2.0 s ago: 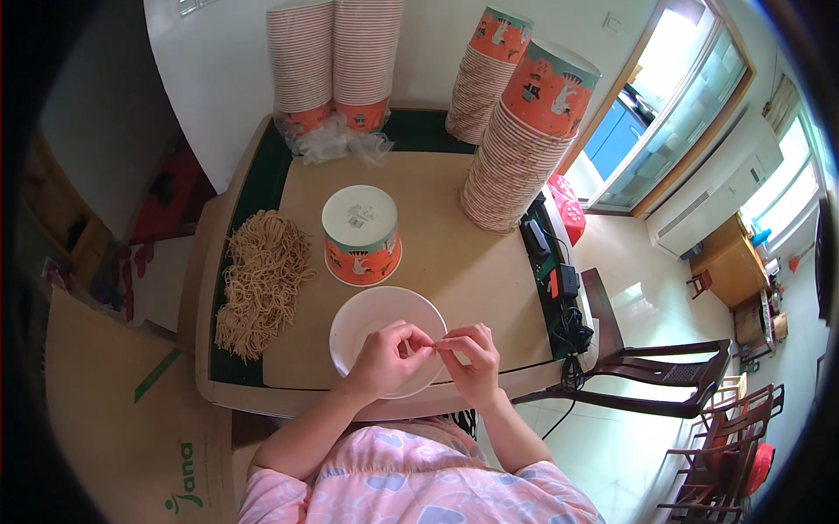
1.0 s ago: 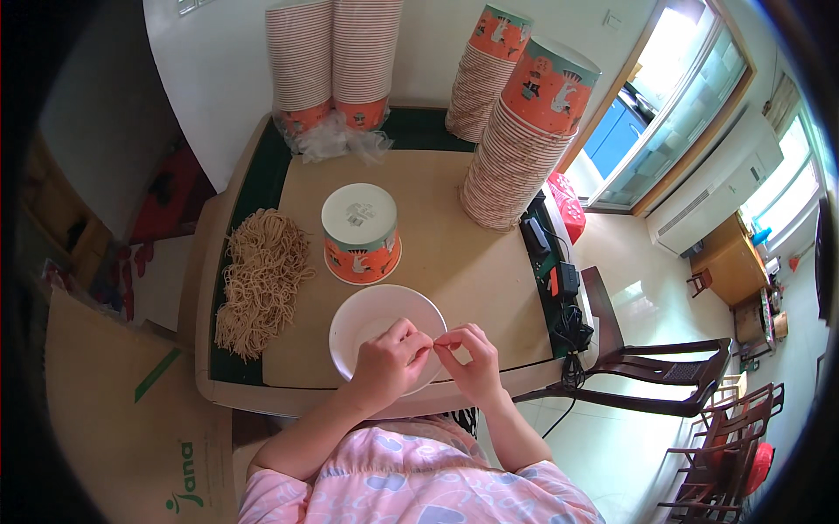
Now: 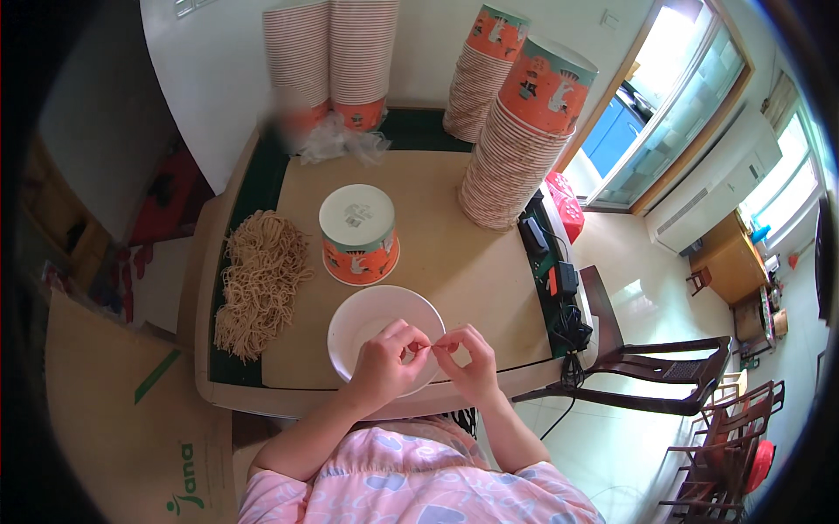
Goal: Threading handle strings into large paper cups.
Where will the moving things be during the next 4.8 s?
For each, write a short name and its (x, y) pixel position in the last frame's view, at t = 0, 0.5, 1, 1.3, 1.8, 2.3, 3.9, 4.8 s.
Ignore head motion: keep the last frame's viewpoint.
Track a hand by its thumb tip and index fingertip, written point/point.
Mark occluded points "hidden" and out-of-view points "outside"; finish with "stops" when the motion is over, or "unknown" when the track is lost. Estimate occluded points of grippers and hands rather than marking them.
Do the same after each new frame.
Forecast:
tan handle string: (431, 346) (435, 341) (427, 353) (431, 345) (437, 346) (419, 343) (464, 335) (449, 336)
left hand: (425, 351)/(424, 346) (424, 348)/(422, 345) (417, 333)/(419, 325) (423, 328)/(427, 319) (432, 352)/(431, 342) (413, 352)/(408, 349) (458, 344)/(454, 341) (439, 337)/(433, 340)
right hand: (440, 350)/(444, 344) (446, 346)/(452, 340) (451, 358)/(457, 351) (444, 355)/(447, 341) (450, 351)/(454, 347) (458, 353)/(454, 348) (476, 327)/(478, 327) (454, 339)/(454, 324)

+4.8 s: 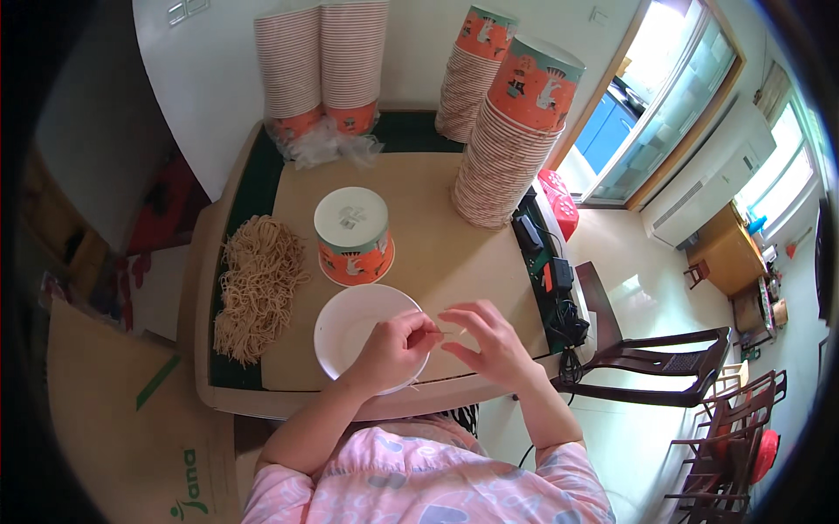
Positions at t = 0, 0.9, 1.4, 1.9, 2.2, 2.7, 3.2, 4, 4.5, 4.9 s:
tan handle string: (444, 333) (444, 334) (444, 335) (446, 340) (463, 338) (456, 340) (455, 342) (452, 342) (456, 345) (447, 344)
left hand: (434, 334)/(429, 337) (429, 336)/(427, 340) (433, 339)/(429, 343) (456, 349)/(458, 335) (453, 345)/(453, 342) (452, 342)/(453, 343) (449, 343)/(451, 344) (445, 340)/(448, 350) (450, 346)/(448, 351) (441, 349)/(442, 348)
right hand: (449, 336)/(449, 321) (469, 335)/(472, 338) (474, 328)/(476, 332) (464, 340)/(469, 349) (466, 340)/(471, 336) (467, 349)/(464, 336) (463, 349)/(461, 336) (463, 354)/(460, 337) (469, 355)/(463, 348) (456, 362)/(458, 341)

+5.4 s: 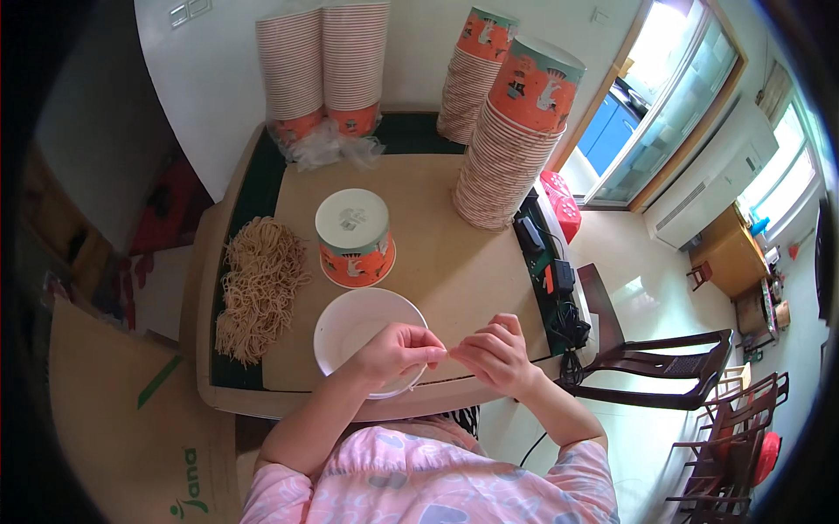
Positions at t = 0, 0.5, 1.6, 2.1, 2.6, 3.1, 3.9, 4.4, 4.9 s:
tan handle string: (446, 352) (390, 346) (420, 338) (424, 337) (424, 336) (420, 335) (424, 343) stops
left hand: (442, 353)/(444, 354) (382, 329)/(378, 315) (419, 350)/(418, 345) (424, 350)/(423, 346) (416, 330)/(420, 337) (413, 328)/(416, 338) (417, 343)/(421, 341) stops
right hand: (458, 361)/(454, 351) (426, 337)/(427, 334) (427, 332)/(428, 327) (429, 331)/(430, 326) (429, 340)/(433, 338) (423, 337)/(428, 336) (430, 350)/(430, 335) (425, 347)/(431, 346) (426, 346)/(432, 345)

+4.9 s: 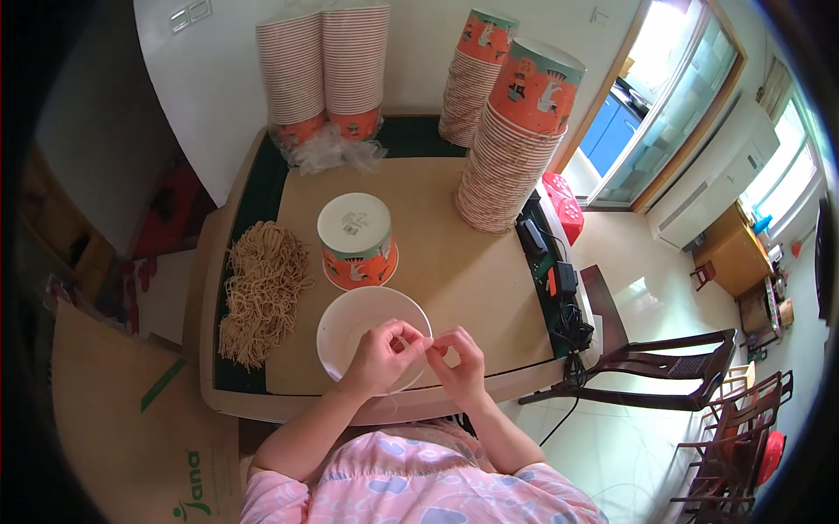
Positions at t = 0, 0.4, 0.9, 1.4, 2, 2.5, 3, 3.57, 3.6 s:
tan handle string: (427, 345) (427, 339) (425, 344) (424, 338) (414, 340) stops
left hand: (424, 343)/(420, 342) (421, 343)/(419, 343) (422, 349)/(417, 346) (419, 345)/(419, 337) (406, 339)/(406, 338) stops
right hand: (429, 350)/(436, 348) (429, 346)/(432, 342) (428, 345)/(433, 342) (431, 343)/(437, 341) (420, 347)/(423, 334) (415, 346)/(414, 338) (420, 345)/(421, 338) stops

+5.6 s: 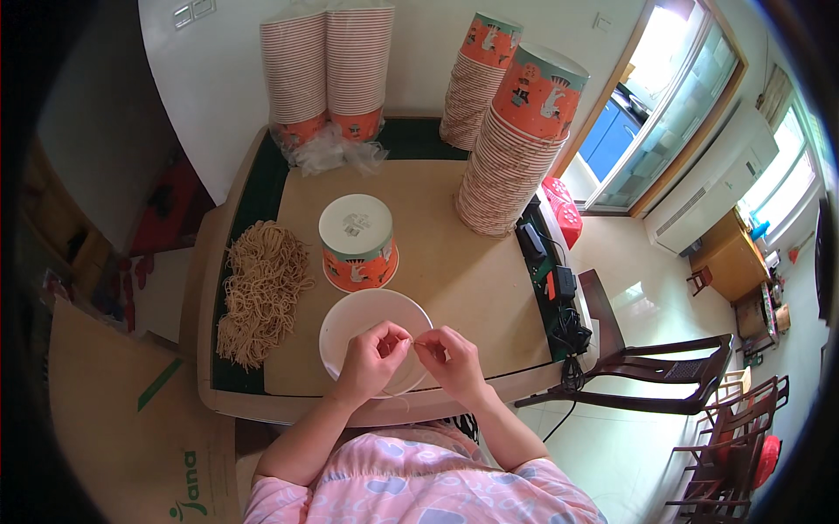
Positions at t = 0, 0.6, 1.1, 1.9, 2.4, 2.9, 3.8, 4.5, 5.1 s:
left hand: (407, 341)/(406, 341) (407, 340)/(407, 340) (412, 343)/(409, 339) (418, 341)/(416, 337) (419, 344)/(417, 335) (419, 349)/(419, 325) (420, 346)/(420, 340) (413, 341)/(408, 343) (419, 341)/(414, 344)

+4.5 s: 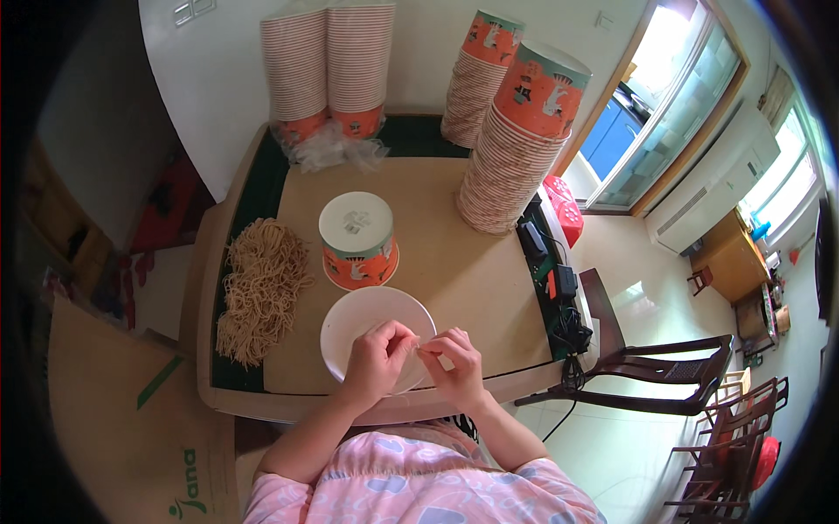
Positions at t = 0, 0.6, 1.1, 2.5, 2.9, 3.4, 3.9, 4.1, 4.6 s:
large paper cup with white interior: (378, 341) (378, 341) (378, 343) (378, 341) (380, 339) (414, 322) (423, 297) (424, 297) (401, 301)
tan handle string: (417, 345) (417, 346) (420, 346) (431, 348) (424, 339) (410, 309) (406, 300) (408, 312) (415, 348)
left hand: (414, 340)/(408, 342) (419, 340)/(414, 343) (415, 344)/(410, 345) (424, 352)/(422, 354) (411, 334)/(415, 346) (344, 316)/(359, 307) (374, 345)/(396, 324) (393, 343)/(411, 319) (410, 358)/(412, 351)
right hand: (424, 353)/(427, 350) (425, 354)/(429, 351) (427, 354)/(429, 350) (439, 348)/(443, 344) (441, 354)/(447, 350) (472, 304)/(471, 300) (395, 383)/(387, 366) (418, 377)/(405, 379) (516, 352)/(517, 339)

